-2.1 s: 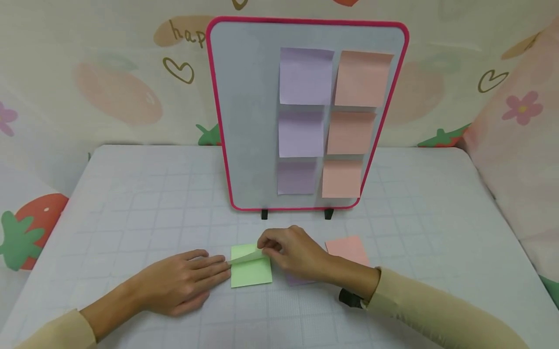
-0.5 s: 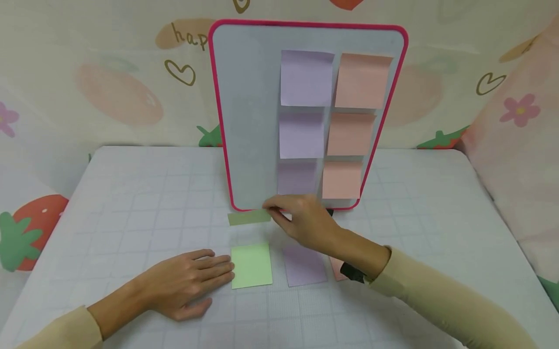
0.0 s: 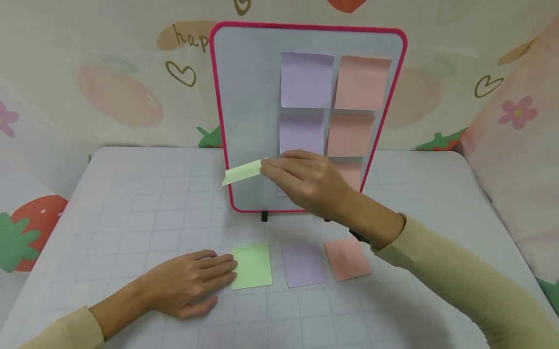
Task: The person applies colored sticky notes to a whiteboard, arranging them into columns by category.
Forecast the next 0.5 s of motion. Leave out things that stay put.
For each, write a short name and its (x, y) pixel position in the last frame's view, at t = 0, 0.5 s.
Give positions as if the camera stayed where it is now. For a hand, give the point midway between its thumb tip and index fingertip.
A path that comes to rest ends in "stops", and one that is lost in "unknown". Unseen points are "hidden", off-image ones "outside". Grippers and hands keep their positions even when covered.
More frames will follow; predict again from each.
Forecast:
green sticky note: (245, 172) (247, 106)
right hand: (263, 171) (269, 115)

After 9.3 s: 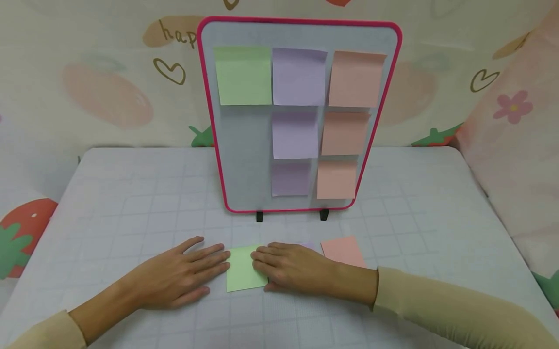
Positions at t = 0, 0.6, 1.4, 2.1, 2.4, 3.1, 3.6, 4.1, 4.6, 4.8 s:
green sticky note: (246, 269) (246, 269) (246, 267) (246, 266) (245, 265) (244, 264) (243, 264) (242, 261) (241, 257) (242, 256)
left hand: (220, 270) (221, 270) (220, 270) (218, 271) (218, 271) (218, 272) (217, 272) (215, 274) (216, 281) (218, 279)
right hand: (260, 270) (260, 269) (261, 268) (264, 270) (263, 271) (260, 267) (257, 261) (254, 252) (254, 245) (254, 246)

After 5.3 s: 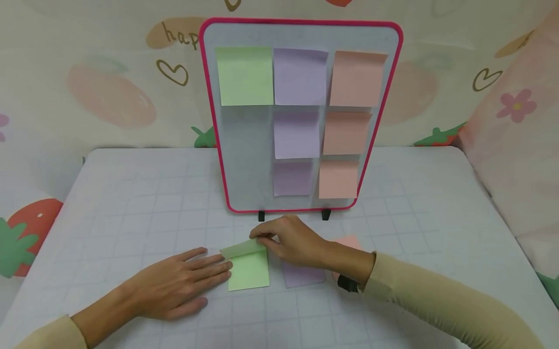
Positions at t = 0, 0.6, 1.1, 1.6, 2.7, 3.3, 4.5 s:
green sticky note: (242, 249) (238, 226) (238, 188) (242, 148) (241, 132) (244, 136) (247, 137)
left hand: (221, 279) (222, 279) (222, 280) (221, 279) (221, 281) (221, 281) (221, 238)
right hand: (253, 237) (252, 214) (254, 187) (259, 160) (256, 148) (260, 154) (264, 154)

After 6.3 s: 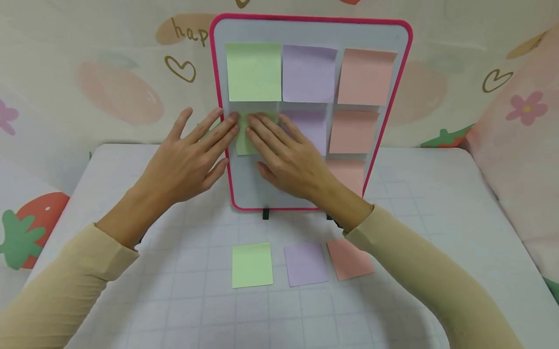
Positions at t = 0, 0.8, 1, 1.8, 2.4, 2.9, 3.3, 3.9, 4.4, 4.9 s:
left hand: (232, 145) (232, 145) (237, 144) (242, 154) (239, 200) (234, 248) (228, 263) stops
right hand: (253, 147) (268, 144) (267, 146) (263, 158) (258, 229) (264, 257) (268, 262) (265, 265) (265, 262) (263, 266)

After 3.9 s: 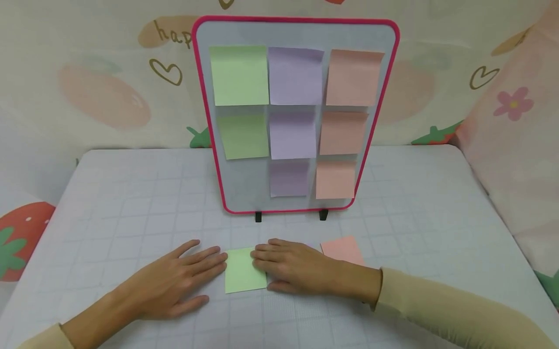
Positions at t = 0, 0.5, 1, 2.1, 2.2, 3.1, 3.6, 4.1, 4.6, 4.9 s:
green sticky note: (245, 269) (245, 269) (245, 269) (244, 265) (245, 268) (244, 267) (243, 263) (242, 258) stops
right hand: (259, 268) (259, 265) (257, 270) (258, 269) (259, 268) (258, 272) (260, 266) (258, 258) (259, 253) (259, 254)

